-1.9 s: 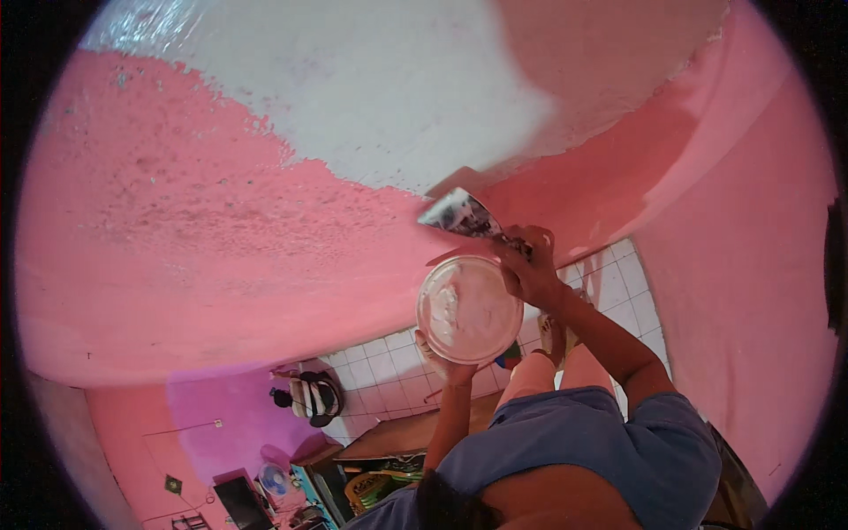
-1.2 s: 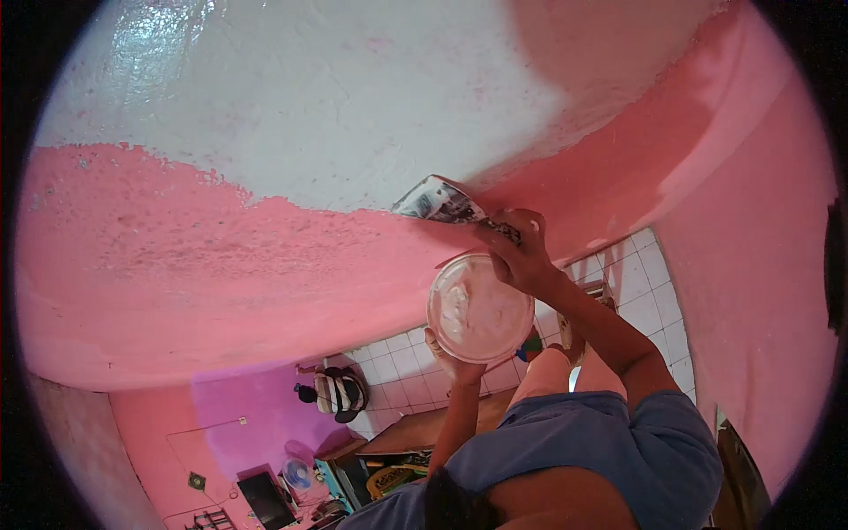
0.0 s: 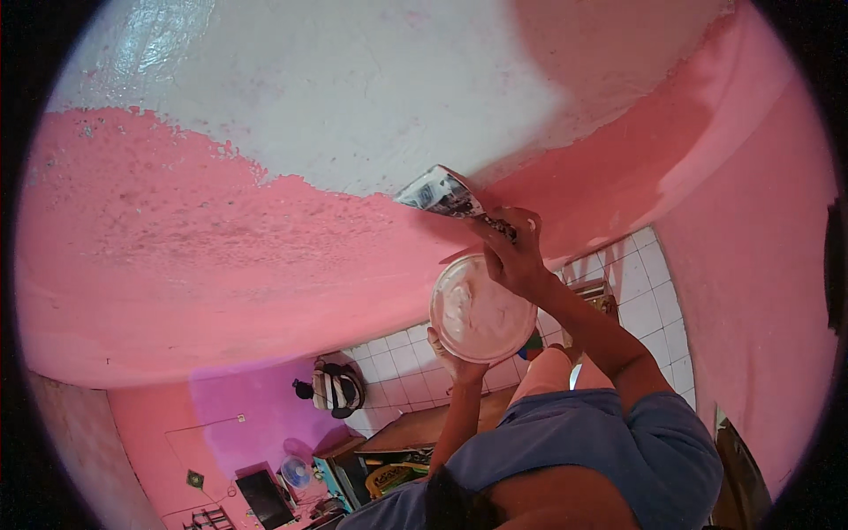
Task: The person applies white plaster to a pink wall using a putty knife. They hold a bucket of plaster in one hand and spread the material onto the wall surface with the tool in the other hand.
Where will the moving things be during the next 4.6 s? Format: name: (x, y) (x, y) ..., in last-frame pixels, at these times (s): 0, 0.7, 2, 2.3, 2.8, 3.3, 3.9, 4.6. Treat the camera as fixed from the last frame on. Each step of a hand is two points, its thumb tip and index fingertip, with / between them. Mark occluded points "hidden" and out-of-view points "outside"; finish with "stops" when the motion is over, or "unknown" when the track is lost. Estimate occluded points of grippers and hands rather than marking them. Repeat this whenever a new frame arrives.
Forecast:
metal putty knife: (464, 207) (452, 222) (471, 175) (458, 208) (474, 196) (480, 194) (488, 176) (511, 172)
right hand: (489, 243)/(472, 224) (482, 256)/(464, 235) (469, 222)/(467, 196) (459, 242)/(459, 218) (477, 222)/(476, 200) (485, 221)/(481, 204) (510, 211)/(495, 195) (530, 205)/(516, 188)

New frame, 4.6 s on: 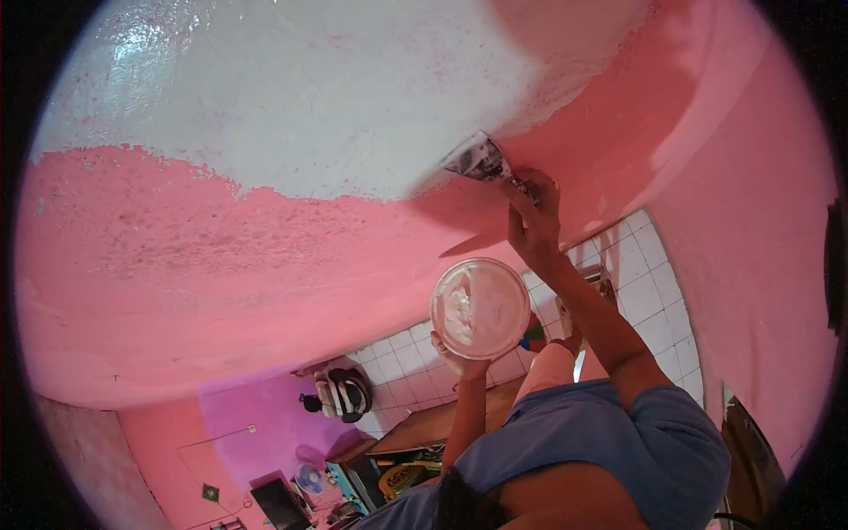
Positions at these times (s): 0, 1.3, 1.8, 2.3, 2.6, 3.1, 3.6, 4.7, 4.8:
metal putty knife: (497, 170) (465, 187) (482, 193) (526, 188) (541, 160) (493, 179) (542, 190) (497, 167) (527, 131)
round plastic bucket lid with plaster: (480, 309) (480, 309) (481, 310) (481, 308) (482, 308) (487, 310) (491, 311) (499, 292) (500, 291)
right hand: (520, 202)/(503, 186) (501, 215)/(481, 201) (522, 224)/(500, 205) (554, 218)/(543, 201) (564, 197)/(556, 176) (549, 215)/(532, 199) (590, 203)/(581, 187) (560, 166)/(524, 160) (586, 140)/(553, 132)

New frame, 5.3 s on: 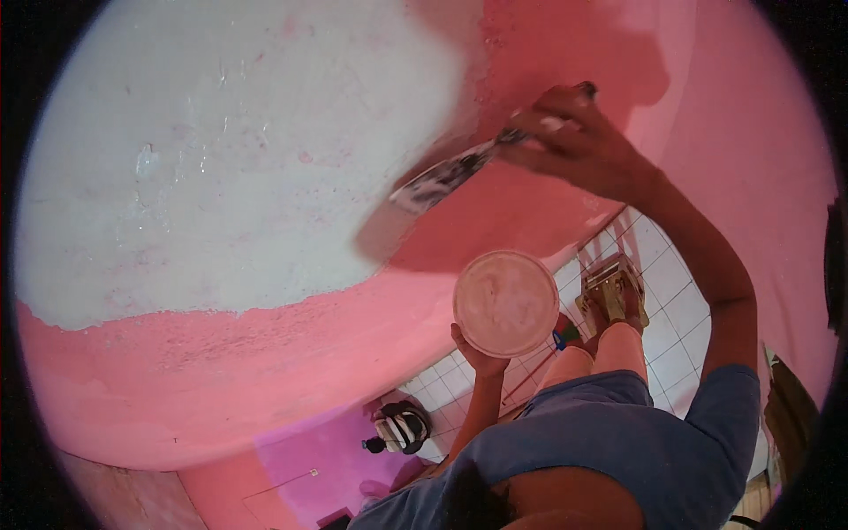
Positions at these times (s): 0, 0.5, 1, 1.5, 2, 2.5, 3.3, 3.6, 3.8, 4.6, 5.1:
metal putty knife: (480, 155) (537, 86) (538, 101) (538, 122) (639, 303) (635, 269) (631, 295) (622, 301) (617, 263) (653, 277) (628, 265)
round plastic bucket lid with plaster: (506, 303) (509, 297) (512, 290) (516, 282) (577, 260) (596, 276) (587, 272) (590, 270) (596, 267) (582, 260) (561, 247)
right hand: (549, 141)/(510, 140) (604, 96)/(559, 81) (603, 102)/(561, 93) (614, 131)/(566, 119) (666, 315)/(652, 295) (661, 294)/(647, 259) (652, 321)/(643, 284) (643, 323)/(636, 289) (639, 299)/(634, 264) (680, 277)/(660, 289) (649, 299)/(648, 274)

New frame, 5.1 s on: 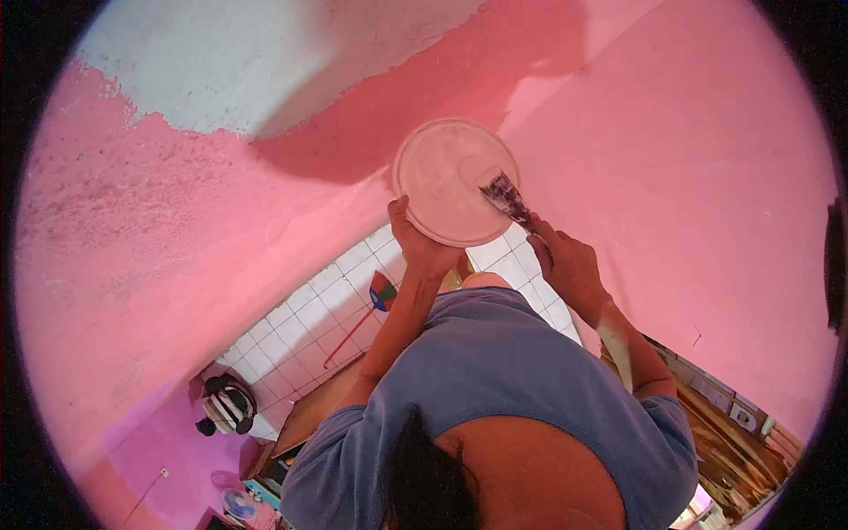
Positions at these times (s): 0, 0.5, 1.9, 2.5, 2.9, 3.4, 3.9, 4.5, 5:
metal putty knife: (517, 211) (556, 221) (580, 249) (561, 258) (595, 217) (592, 208) (592, 219) (576, 235) (559, 214)
round plastic bucket lid with plaster: (456, 182) (479, 190) (462, 186) (464, 184) (464, 183) (471, 187) (481, 178) (492, 190) (494, 185)
left hand: (405, 200)/(440, 169) (418, 208)/(456, 178) (405, 205)/(432, 165) (394, 211)/(428, 167) (390, 209)/(429, 171) (401, 214)/(442, 173) (424, 195)/(456, 163) (435, 203)/(466, 170) (431, 203)/(462, 170)
right hand: (537, 243)/(536, 221) (586, 238)/(574, 242) (602, 276)/(596, 252) (587, 264)/(570, 265) (626, 230)/(607, 214) (619, 217)/(600, 198) (617, 226)/(598, 209) (600, 245)/(580, 230) (590, 247)/(577, 224)

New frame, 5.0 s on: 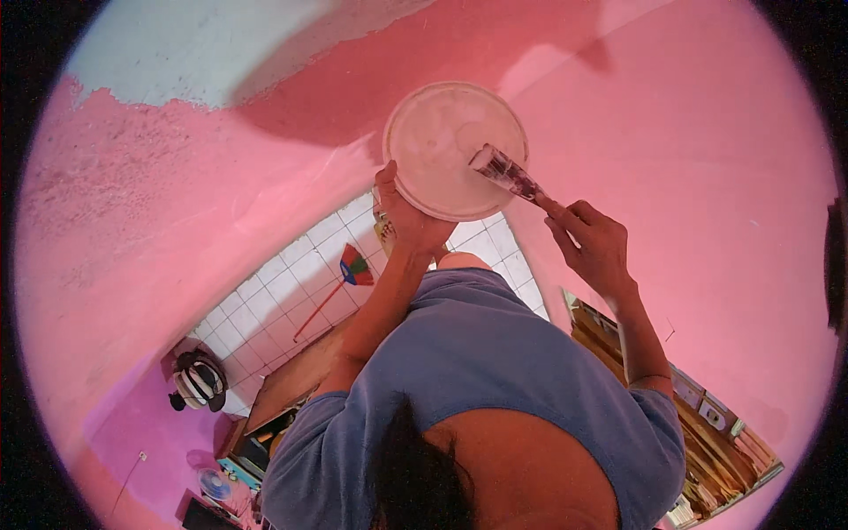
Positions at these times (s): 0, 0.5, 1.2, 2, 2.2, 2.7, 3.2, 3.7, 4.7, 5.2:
metal putty knife: (523, 185) (522, 197) (522, 180) (522, 133) (520, 128) (463, 167) (511, 146) (467, 145) (447, 54) (429, 22)
round plastic bucket lid with plaster: (456, 151) (442, 150) (448, 145) (423, 109) (415, 114) (397, 134) (393, 144) (377, 146) (366, 131) (368, 124)
left hand: (388, 165)/(424, 135) (384, 164)/(421, 134) (385, 166)/(423, 140) (332, 123)/(384, 86) (329, 129)/(379, 91) (321, 155)/(362, 111) (311, 174)/(350, 125) (297, 183)/(331, 137) (283, 167)/(319, 117) (285, 160)/(319, 113)
right hand: (555, 222)/(542, 197) (553, 226)/(542, 207) (554, 206)/(544, 188) (560, 147)/(532, 144) (559, 146)/(528, 146) (507, 193)/(492, 172) (549, 154)/(519, 155) (504, 157)/(477, 141) (494, 65)/(482, 46) (470, 32)/(455, 15)

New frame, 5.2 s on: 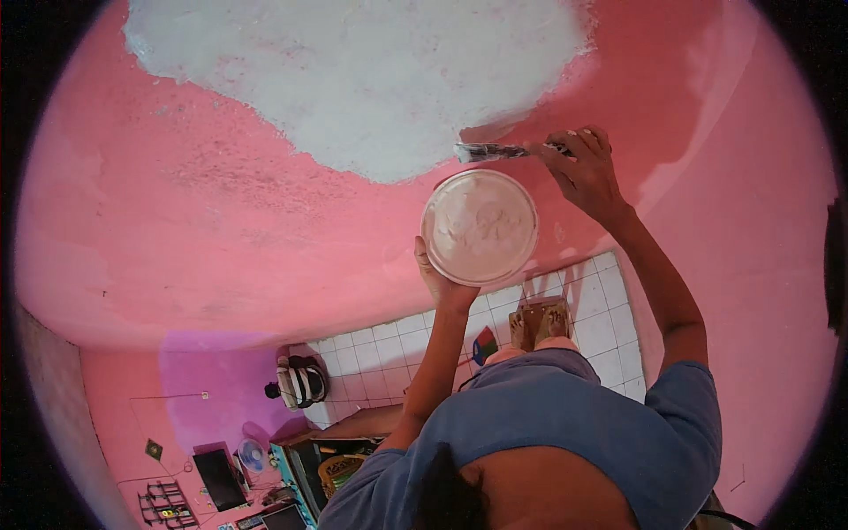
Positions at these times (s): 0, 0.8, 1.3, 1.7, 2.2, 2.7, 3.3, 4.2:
metal putty knife: (517, 151) (513, 130) (502, 143) (529, 133) (526, 129) (533, 130) (543, 134) (488, 143)
right hand: (551, 157)/(533, 145) (553, 138)/(530, 123) (540, 146)/(519, 133) (560, 136)/(540, 123) (560, 134)/(543, 122) (566, 137)/(552, 125) (571, 145)/(558, 130) (524, 150)/(505, 134)

